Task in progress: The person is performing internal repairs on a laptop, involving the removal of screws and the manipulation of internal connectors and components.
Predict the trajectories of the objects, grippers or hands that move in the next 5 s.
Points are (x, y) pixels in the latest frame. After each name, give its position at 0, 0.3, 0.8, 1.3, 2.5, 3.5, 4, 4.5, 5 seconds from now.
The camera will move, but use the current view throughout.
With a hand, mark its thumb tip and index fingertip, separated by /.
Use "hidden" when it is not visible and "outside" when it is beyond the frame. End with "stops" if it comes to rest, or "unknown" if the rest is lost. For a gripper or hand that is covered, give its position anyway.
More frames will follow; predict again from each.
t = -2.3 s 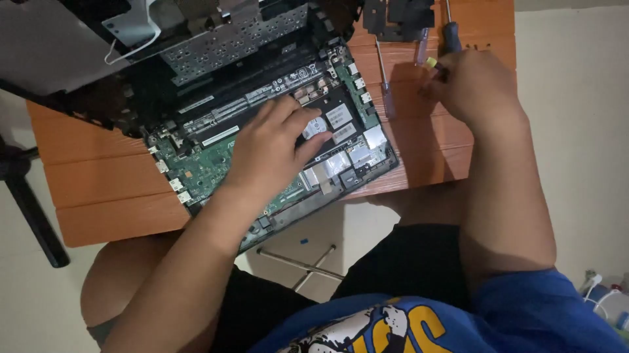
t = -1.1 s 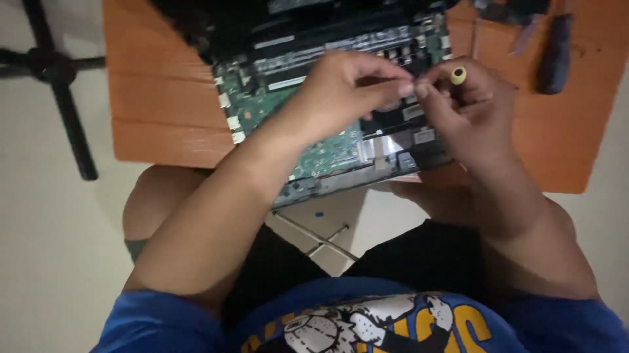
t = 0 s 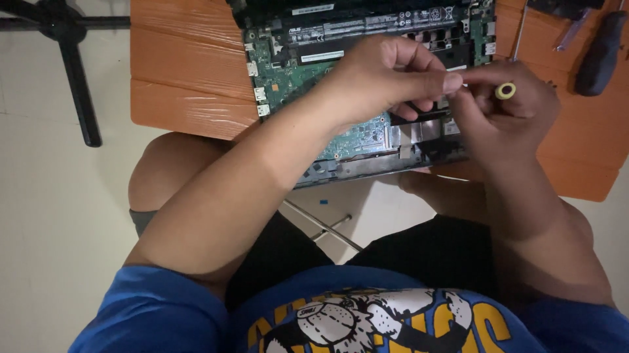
small black screwdriver with yellow cap: (504, 93) (510, 96) (503, 109) (413, 138) (378, 148) (397, 128) (401, 136) (376, 146) (371, 150)
left hand: (457, 84)/(445, 85) (451, 86)/(451, 82) (444, 84)/(444, 87) (363, 116)/(344, 95) (349, 129)/(346, 94) (296, 79)/(317, 86) (339, 112)/(333, 100) (341, 112)/(339, 96) (343, 113)/(344, 93)
right hand: (453, 77)/(459, 78) (453, 80)/(462, 78) (452, 79)/(458, 79) (396, 140)/(389, 130) (383, 164)/(383, 148) (385, 135)/(380, 122) (392, 142)/(385, 131) (383, 140)/(377, 135) (387, 144)/(378, 134)

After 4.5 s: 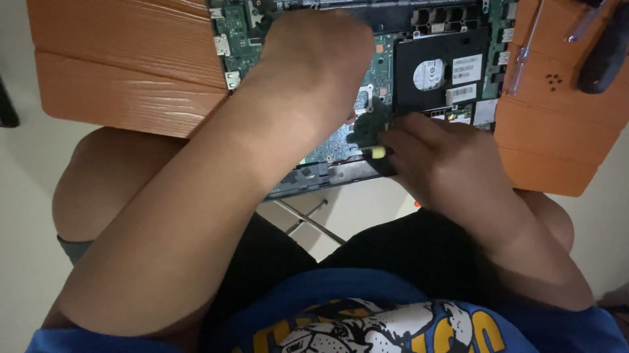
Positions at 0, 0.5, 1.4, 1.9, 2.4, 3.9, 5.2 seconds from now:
small black screwdriver with yellow cap: (383, 152) (377, 156) (410, 151) (454, 111) (443, 111) (453, 141) (458, 153)
left hand: (338, 106)/(336, 86) (340, 106)/(342, 83) (337, 109)/(328, 94) (345, 122)/(320, 97) (347, 120)/(319, 97) (465, 149)/(470, 153) (464, 170)/(478, 163)
right hand: (391, 144)/(386, 140) (395, 149)/(386, 138) (415, 154)/(386, 136) (449, 114)/(431, 123) (433, 117)/(417, 121) (409, 163)/(421, 146) (413, 161)/(423, 154)

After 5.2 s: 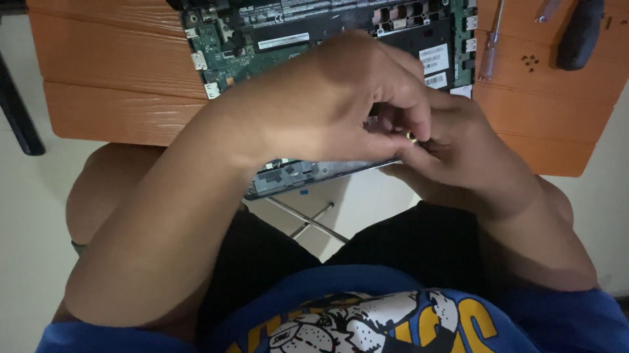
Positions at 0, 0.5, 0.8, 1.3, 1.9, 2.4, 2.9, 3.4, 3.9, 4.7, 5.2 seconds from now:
small black screwdriver with yellow cap: (412, 137) (412, 137) (412, 140) (410, 137) (410, 135) (408, 124) (408, 124) (411, 128) (605, 26) (545, 37) (556, 19)
left hand: (412, 151)/(421, 143) (410, 145)/(423, 144) (406, 140)/(421, 146) (406, 137)/(419, 145) (413, 152)/(419, 138) (404, 138)/(419, 121) (405, 140)/(418, 122) (405, 138)/(424, 122) (427, 115)/(443, 66) (421, 110)/(421, 76) (420, 82)/(392, 68)
right hand: (377, 150)/(387, 142) (378, 145)/(385, 140) (385, 146)/(383, 139) (373, 136)/(386, 136) (380, 146)/(386, 131) (380, 134)/(384, 122) (380, 137)/(388, 125) (377, 139)/(375, 117) (586, 26)/(583, 57) (531, 47)/(547, 44) (521, 40)/(541, 56)

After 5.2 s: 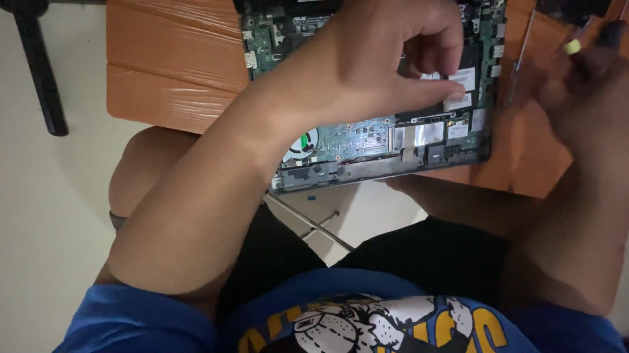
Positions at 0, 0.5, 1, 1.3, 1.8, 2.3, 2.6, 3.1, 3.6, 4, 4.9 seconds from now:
small black screwdriver with yellow cap: (576, 54) (369, 122) (362, 127) (367, 136) (417, 93) (414, 86) (416, 82) (418, 87) (411, 104) (410, 105) (405, 100)
left hand: (463, 92)/(442, 77) (475, 49)/(439, 42) (485, 54)/(438, 50) (478, 58)/(427, 63) (442, 124)/(425, 98) (429, 103)/(423, 89) (430, 104)/(423, 83) (422, 104)/(420, 81) (417, 124)/(410, 107) (416, 122)/(409, 108) (410, 110)/(406, 106)
right hand: (541, 70)/(559, 87) (359, 129)/(365, 120) (356, 132)/(354, 116) (370, 136)/(352, 124) (398, 106)/(381, 141) (391, 89)/(376, 136) (387, 92)/(376, 138) (386, 103)/(375, 135) (381, 115)/(378, 136) (383, 118)/(375, 128) (371, 123)/(383, 125)

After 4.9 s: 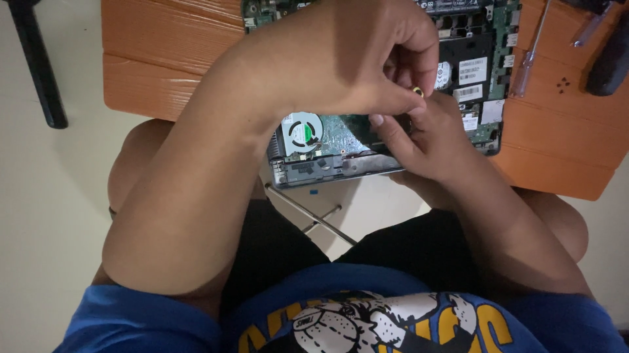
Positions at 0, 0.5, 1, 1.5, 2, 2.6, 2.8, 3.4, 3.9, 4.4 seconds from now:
small black screwdriver with yellow cap: (417, 93) (421, 92) (420, 92) (418, 96) (418, 98) (416, 99) (416, 99) (416, 100) (417, 104) (417, 107)
left hand: (423, 104)/(419, 101) (422, 102)/(423, 97) (423, 105)/(425, 96) (422, 109)/(420, 104) (420, 109)/(420, 105) (422, 113)/(421, 108) (417, 111)/(420, 106) (416, 112)/(419, 112) (424, 119)/(421, 120) (421, 121)/(425, 126)
right hand: (379, 117)/(392, 119) (383, 114)/(383, 110) (383, 114)/(379, 112) (382, 114)/(381, 113) (381, 116)/(378, 117) (380, 119)/(384, 116) (380, 121)/(379, 116) (379, 121)/(385, 113) (380, 115)/(396, 124) (380, 112)/(389, 114)

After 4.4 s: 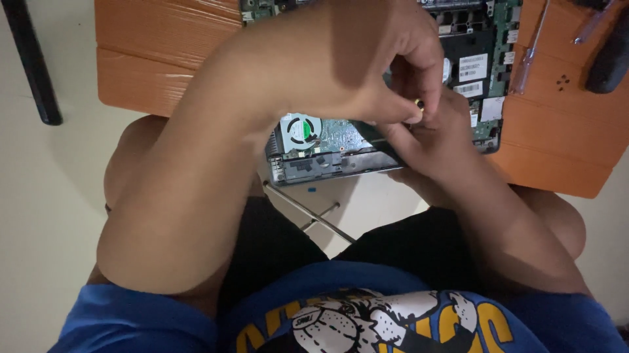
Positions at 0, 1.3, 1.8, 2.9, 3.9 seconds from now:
small black screwdriver with yellow cap: (419, 104) (417, 104) (419, 109) (416, 108) (546, 85)
left hand: (424, 119)/(428, 124) (419, 115)/(427, 111) (417, 116)/(430, 119) (418, 118)/(424, 121) (444, 122)/(513, 22)
right hand: (381, 109)/(390, 111) (393, 115)/(401, 122) (381, 109)/(385, 97) (386, 119)/(388, 119) (511, 83)/(472, 80)

